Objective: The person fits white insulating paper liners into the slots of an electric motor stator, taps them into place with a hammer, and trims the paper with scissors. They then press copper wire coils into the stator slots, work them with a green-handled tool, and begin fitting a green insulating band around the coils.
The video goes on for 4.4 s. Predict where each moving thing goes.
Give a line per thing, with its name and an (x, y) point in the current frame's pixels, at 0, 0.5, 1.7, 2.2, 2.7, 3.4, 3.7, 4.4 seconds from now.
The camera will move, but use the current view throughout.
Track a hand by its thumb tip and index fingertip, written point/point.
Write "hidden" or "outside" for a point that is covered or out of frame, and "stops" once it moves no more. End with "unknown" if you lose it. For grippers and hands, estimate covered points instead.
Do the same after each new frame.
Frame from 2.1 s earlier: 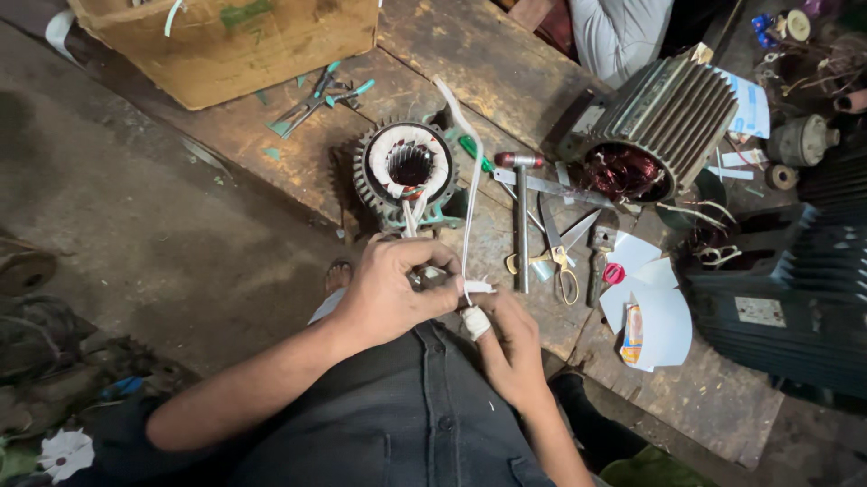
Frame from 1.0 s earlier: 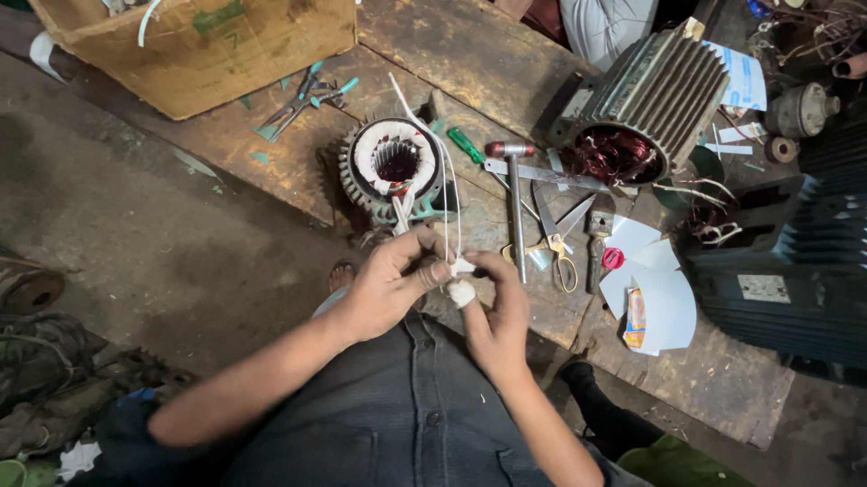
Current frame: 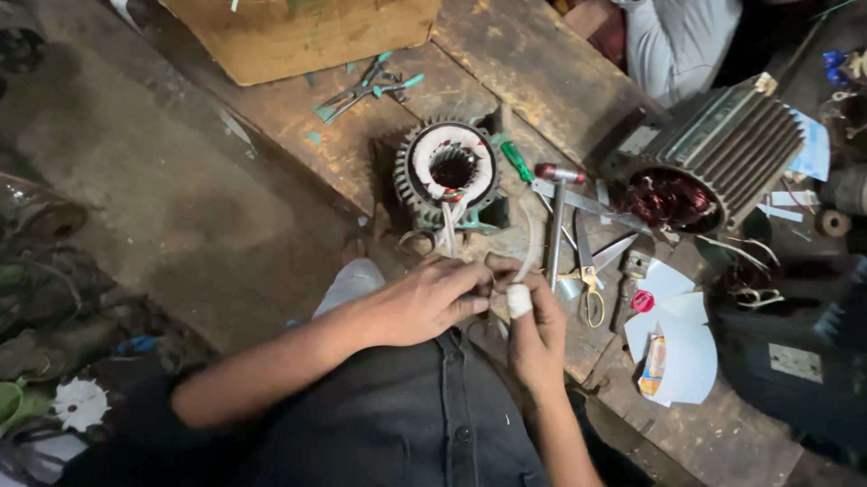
white binding tape with looped threader: (526, 254) (547, 232) (438, 244) (444, 226) (458, 162) (496, 183) (484, 195) (518, 190)
left hand: (482, 305)/(486, 285) (434, 230)/(446, 215) (433, 229)/(441, 214) (441, 226)/(446, 208) (451, 199)/(453, 176) (446, 194)/(470, 178) (442, 199)/(464, 176) (448, 199)/(457, 179)
right hand: (515, 292)/(504, 281) (530, 263)/(517, 267) (465, 235)/(474, 222) (476, 229)/(485, 204) (481, 200)/(486, 166) (506, 220)/(516, 216) (489, 225)/(501, 195) (481, 216)/(489, 177)

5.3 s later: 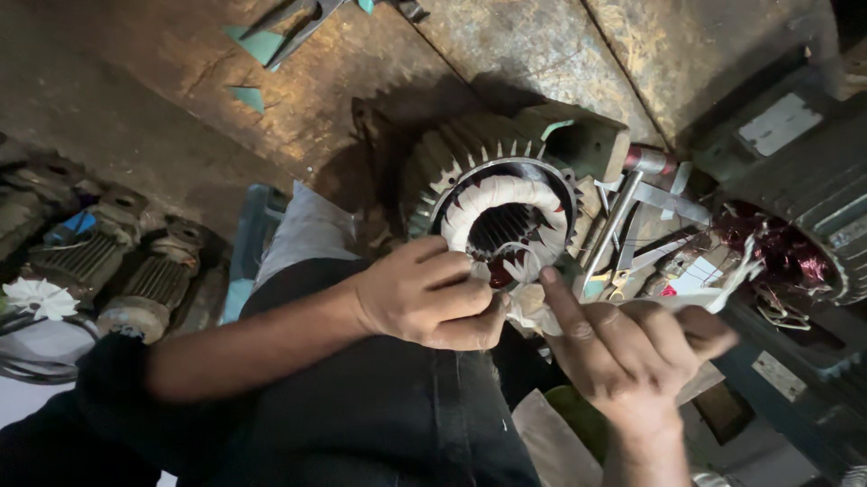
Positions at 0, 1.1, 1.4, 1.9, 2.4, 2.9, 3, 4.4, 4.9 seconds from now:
small finned motor stator with white-taped coils: (501, 210) (495, 204) (492, 209) (488, 210) (484, 216) (483, 208) (492, 229) (510, 262) (500, 233)
white binding tape with looped threader: (698, 298) (596, 197) (629, 194) (661, 209) (648, 215) (639, 227) (624, 235) (510, 348) (499, 280)
left hand: (492, 298)/(489, 315) (491, 307)/(492, 304) (485, 303)/(501, 289) (501, 293)/(493, 277) (501, 280)/(487, 267) (503, 283)/(490, 267) (508, 288)/(502, 263) (511, 275)/(514, 262) (469, 269)/(490, 247)
right hand: (571, 310)/(550, 271) (527, 266)/(506, 235) (529, 278)/(505, 232) (508, 245)/(510, 235) (507, 233)/(502, 222) (511, 233)/(492, 218) (554, 276)/(536, 251) (492, 393)/(493, 361) (524, 299)/(509, 265)

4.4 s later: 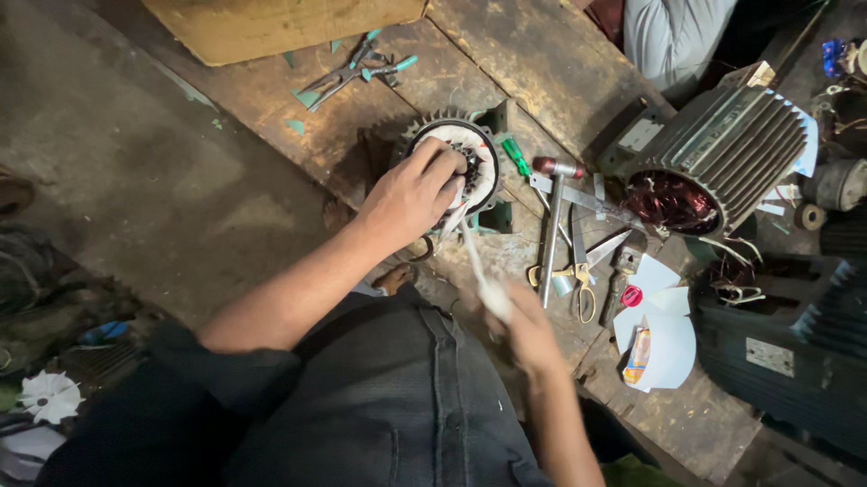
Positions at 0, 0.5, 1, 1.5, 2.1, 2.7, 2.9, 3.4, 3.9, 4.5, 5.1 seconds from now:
small finned motor stator with white-taped coils: (454, 165) (450, 165) (449, 168) (451, 172) (456, 178) (457, 178) (457, 177) (457, 181) (457, 179) (446, 168) (440, 152)
white binding tape with looped threader: (473, 257) (460, 218) (433, 291) (416, 289) (405, 282) (390, 281) (393, 279) (408, 249) (409, 244) (314, 142) (374, 184)
red-tipped hammer with steel handle: (553, 219) (553, 219) (553, 219) (555, 208) (497, 278) (486, 254) (553, 240) (522, 201) (492, 207) (553, 227) (541, 248)
left hand: (460, 186)/(458, 170) (437, 208)/(448, 186) (441, 238)/(440, 223) (396, 204)/(408, 231) (409, 206)/(421, 234) (413, 210)/(416, 240) (416, 212)/(415, 245) (410, 220)/(412, 250) (408, 216)/(402, 242) (395, 161)/(368, 174) (397, 240)/(389, 234)
right hand: (465, 301)/(463, 277) (480, 228)/(466, 208) (436, 340)/(431, 316) (544, 241)/(562, 218) (523, 305)/(515, 280) (534, 306)/(510, 265) (558, 291)/(544, 234) (528, 261)/(525, 223) (539, 262)/(519, 213) (554, 278)/(564, 240) (435, 213)/(425, 178)

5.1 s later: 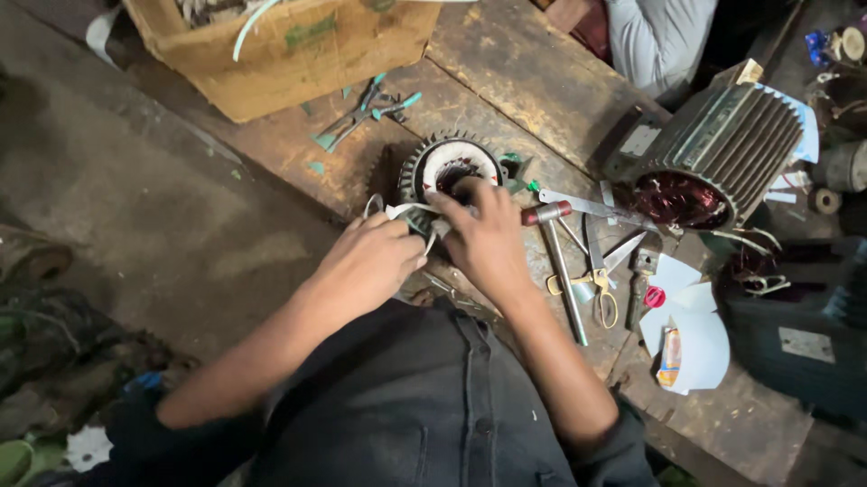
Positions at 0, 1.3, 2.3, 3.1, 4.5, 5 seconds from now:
small finned motor stator with white-taped coils: (454, 176) (460, 194) (461, 189) (463, 172) (460, 170) (457, 177)
white binding tape with looped threader: (396, 211) (423, 248) (445, 241) (449, 168) (452, 195) (451, 181)
left hand: (422, 261)/(413, 257) (448, 209)/(460, 200) (470, 193)/(476, 190) (440, 180)/(434, 164) (425, 217)/(446, 213) (417, 231)/(435, 226)
right hand: (454, 233)/(442, 201) (424, 292)/(436, 276) (449, 260)/(468, 242) (455, 222)/(490, 213) (452, 249)/(465, 244) (476, 209)/(490, 188)

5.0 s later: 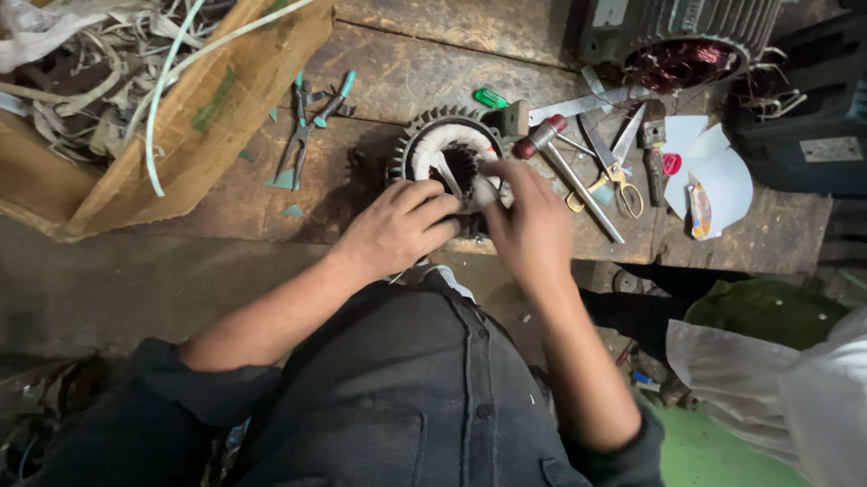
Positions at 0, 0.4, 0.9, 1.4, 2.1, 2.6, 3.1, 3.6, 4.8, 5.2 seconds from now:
small finned motor stator with white-taped coils: (448, 165) (446, 165) (450, 167) (445, 170) (450, 181) (458, 197) (446, 166) (453, 172) stops
white binding tape with looped threader: (447, 176) (465, 168) (488, 167) (464, 150) (441, 245) (439, 264) (422, 318) (480, 297) stops
left hand: (436, 240)/(450, 226) (436, 239)/(453, 226) (444, 268)/(428, 243) (438, 243)/(425, 246) (440, 266)/(427, 275) (449, 263)/(440, 253) (453, 222)/(464, 214) (436, 208)/(427, 195) (439, 255)/(455, 255) (473, 274)/(462, 263)
right hand: (488, 198)/(494, 170) (466, 157)/(466, 142) (487, 182)/(490, 174) (464, 134)/(464, 134) (464, 237)/(457, 229) (467, 248)/(436, 242) (490, 251)/(468, 249) (515, 236)/(515, 229) (517, 319)/(469, 311) (487, 253)/(462, 234)

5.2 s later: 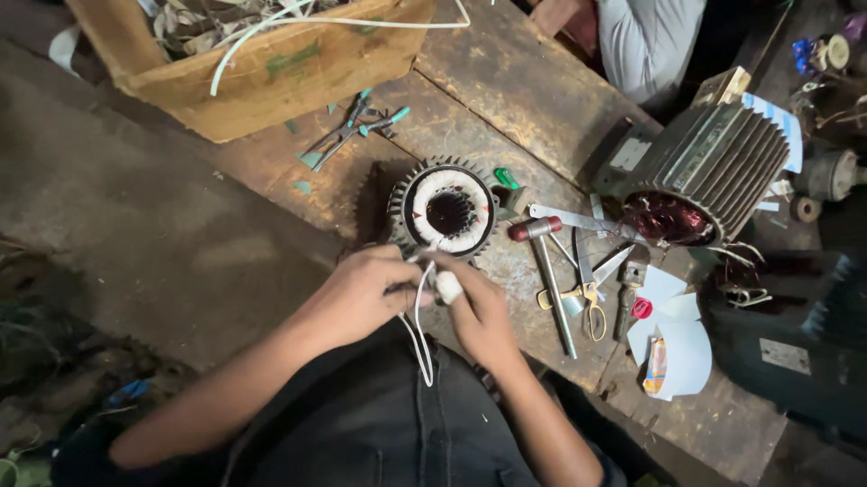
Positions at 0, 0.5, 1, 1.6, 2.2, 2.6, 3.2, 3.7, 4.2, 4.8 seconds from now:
white binding tape with looped threader: (420, 325) (415, 253) (441, 239) (444, 246) (429, 246) (429, 247) (426, 239) (368, 176) (404, 229) (324, 221)
large brass-handled scissors: (589, 289) (589, 289) (589, 289) (589, 289) (589, 289) (586, 291) (556, 319) (512, 337) (477, 352) (442, 275)
left hand: (425, 296)/(420, 284) (390, 263)/(391, 253) (418, 253)/(427, 244) (400, 266)/(423, 261) (374, 266)/(370, 253) (375, 263)/(368, 249) (388, 241)/(399, 219) (455, 236)/(449, 228) (400, 224)/(396, 220) (407, 276)/(398, 273)
right hand: (444, 283)/(432, 257) (436, 276)/(424, 251) (438, 282)/(449, 257) (473, 237)/(486, 247) (571, 303)/(603, 289) (541, 309)/(591, 305) (553, 322)/(540, 326) (515, 357)/(499, 359) (431, 393)/(444, 382) (406, 313)/(459, 297)

